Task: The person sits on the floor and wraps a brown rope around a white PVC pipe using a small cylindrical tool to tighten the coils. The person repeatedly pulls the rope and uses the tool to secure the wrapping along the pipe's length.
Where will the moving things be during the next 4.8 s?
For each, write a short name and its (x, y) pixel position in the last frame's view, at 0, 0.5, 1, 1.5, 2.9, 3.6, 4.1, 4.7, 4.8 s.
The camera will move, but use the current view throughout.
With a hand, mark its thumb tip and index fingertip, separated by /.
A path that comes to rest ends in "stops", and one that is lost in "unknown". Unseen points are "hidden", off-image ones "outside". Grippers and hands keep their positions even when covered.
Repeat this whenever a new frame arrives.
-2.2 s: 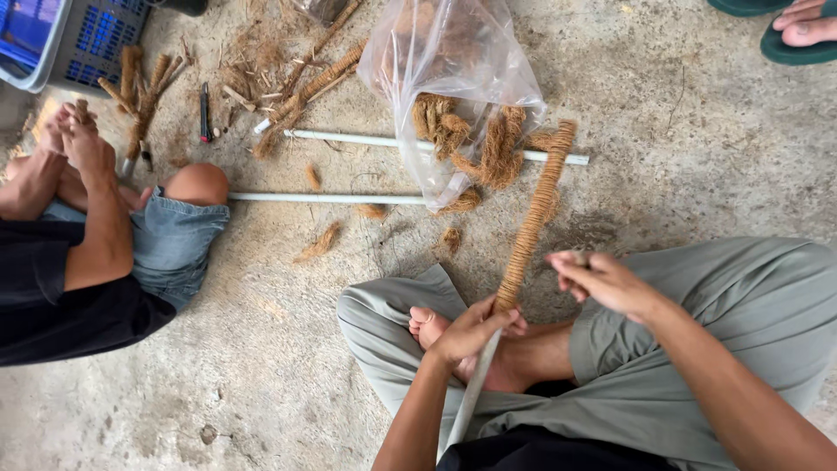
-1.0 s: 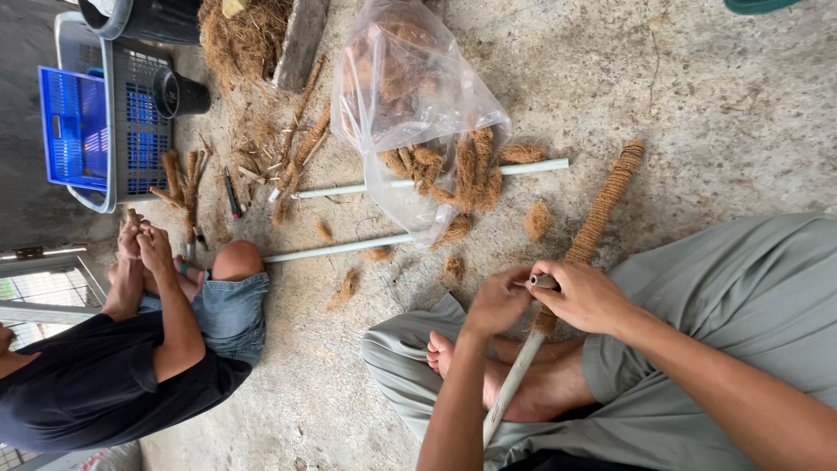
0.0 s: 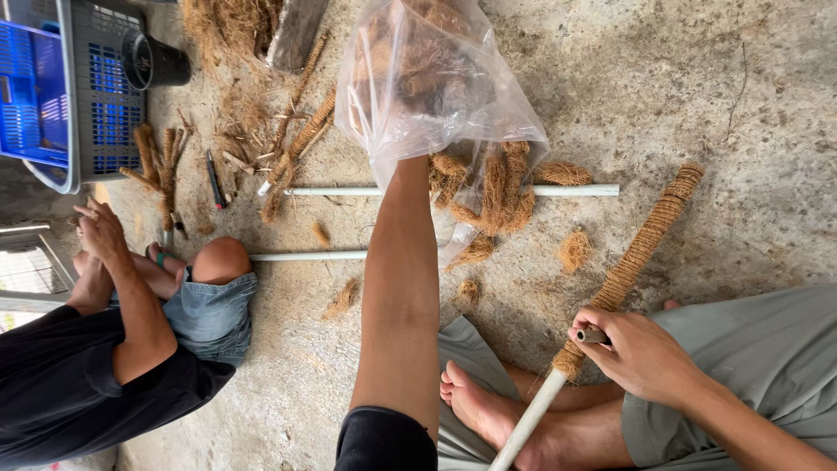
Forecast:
small cylindrical spool with black thread: (590, 336) (584, 338) (586, 340) (582, 338) (600, 339) (600, 333) (612, 296) (583, 338) (581, 353)
clear plastic bag of coconut fiber: (429, 85) (422, 91) (419, 99) (408, 87) (427, 238) stops
tuft of brown coconut fiber: hidden hidden hidden hidden (550, 334) (491, 318) (413, 329) (484, 326) (502, 332)
left hand: (421, 70)/(424, 76) (427, 152)/(426, 160) (412, 154)/(410, 162) (403, 88)/(405, 91) (507, 339)/(536, 341) (477, 324)/(485, 326) (414, 339)/(417, 334) (493, 347)/(487, 339) (503, 357)/(492, 346)
right hand: (573, 339)/(580, 333) (571, 346)/(574, 337) (568, 345)/(575, 342) (565, 342)/(572, 334) (552, 356)/(550, 344) (560, 339)/(572, 345) (571, 298)/(579, 299) (542, 333)/(555, 331) (543, 347)/(551, 339)

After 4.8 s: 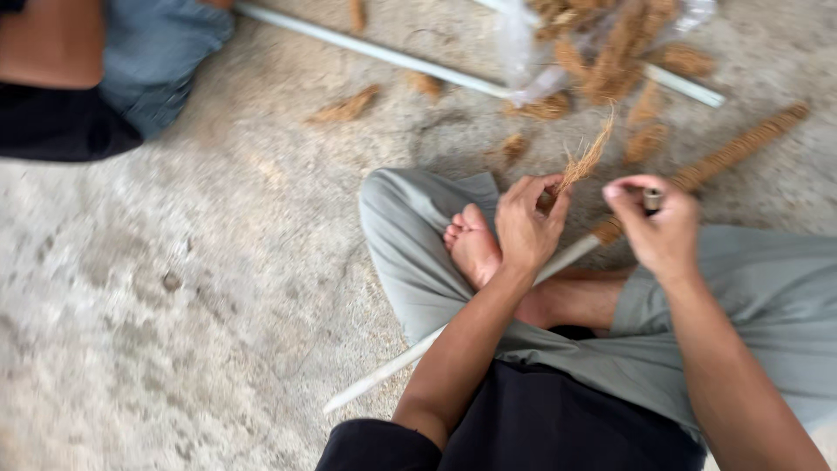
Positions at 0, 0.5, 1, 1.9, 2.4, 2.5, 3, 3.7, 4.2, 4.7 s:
small cylindrical spool with black thread: (651, 200) (641, 192) (644, 185) (656, 178) (645, 181) (643, 181) (622, 179) (624, 182) (610, 179) (610, 176)
clear plastic bag of coconut fiber: (582, 29) (582, 29) (582, 29) (582, 29) (582, 29) (582, 29) (582, 29) outside outside outside
tuft of brown coconut fiber: (582, 162) (632, 153) (610, 167) (603, 176) (608, 178) (605, 176) (588, 182) (589, 180) (581, 185) (578, 182)
left hand: (570, 189)/(561, 177) (599, 185)/(587, 163) (595, 171)/(590, 166) (595, 175)/(590, 170) (605, 177)/(600, 167) (602, 174)/(597, 164) outside outside (594, 6)/outside outside
right hand: (613, 189)/(618, 187) (612, 183)/(611, 201) (607, 180)/(619, 190) (611, 179)/(621, 184) (605, 180)/(617, 188) (601, 182)/(614, 187) (589, 181)/(604, 195) (593, 180)/(597, 191) (581, 180)/(595, 199) (582, 177)/(592, 195)

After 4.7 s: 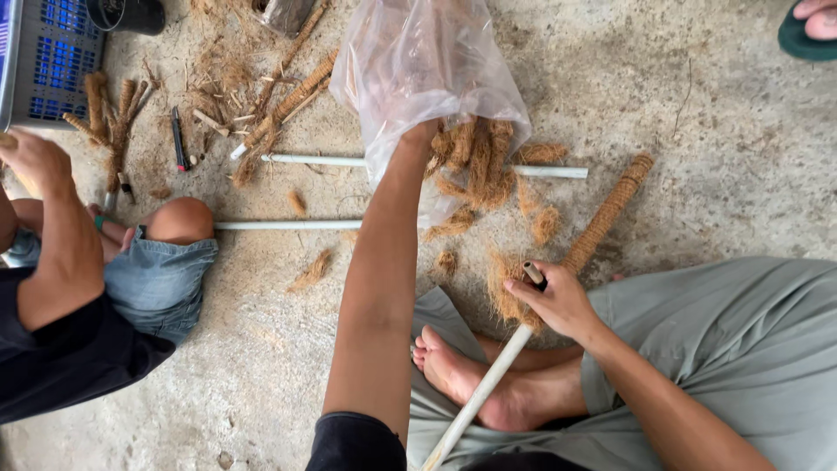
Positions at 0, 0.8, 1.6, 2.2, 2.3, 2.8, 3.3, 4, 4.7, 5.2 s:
small cylindrical spool with black thread: (534, 275) (529, 279) (545, 267) (535, 261) (533, 269) (544, 274) (544, 272) (539, 283) (550, 281) (559, 272)
clear plastic bag of coconut fiber: (425, 79) (423, 66) (443, 147) stops
tuft of brown coconut fiber: (507, 288) (503, 288) (512, 279) (504, 275) (500, 284) (514, 277) (508, 271) (511, 289) (525, 297) (536, 301)
left hand: (461, 72)/(430, 47) (467, 63)/(441, 35) (458, 227)/(450, 219) (488, 170)/(467, 157) (475, 182)/(462, 170) (503, 286)/(492, 278) (490, 271)/(493, 272) (520, 285)/(506, 283) (522, 282)/(530, 262) (521, 302)/(538, 264)
right hand: (507, 284)/(526, 294) (501, 283)/(529, 295) (516, 274)/(522, 278) (510, 273)/(517, 272) (503, 272)/(516, 257) (509, 281)/(520, 276) (520, 276)/(529, 286) (522, 289)/(528, 288) (522, 290)/(524, 292) (540, 277)/(534, 283)

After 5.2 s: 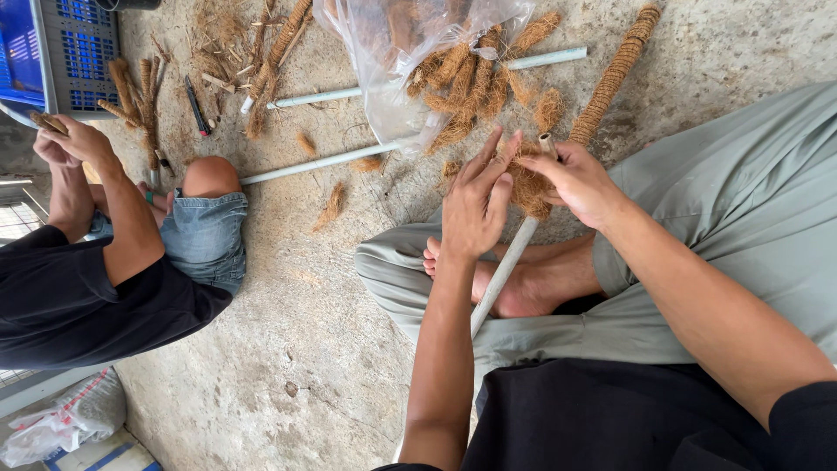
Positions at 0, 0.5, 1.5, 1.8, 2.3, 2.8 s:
small cylindrical spool with black thread: (549, 148) (555, 150) (555, 152) (556, 150) (559, 145) (574, 140)
left hand: (505, 178)/(517, 134) (500, 166)/(471, 129) (505, 171)/(515, 176) (500, 174)/(509, 182) (492, 172)/(504, 184) (503, 171)/(514, 168)
right hand: (529, 156)/(527, 166) (523, 163)/(518, 162) (518, 169)/(522, 165) (519, 172)/(523, 166) (520, 166)/(526, 166) (533, 154)/(541, 152)

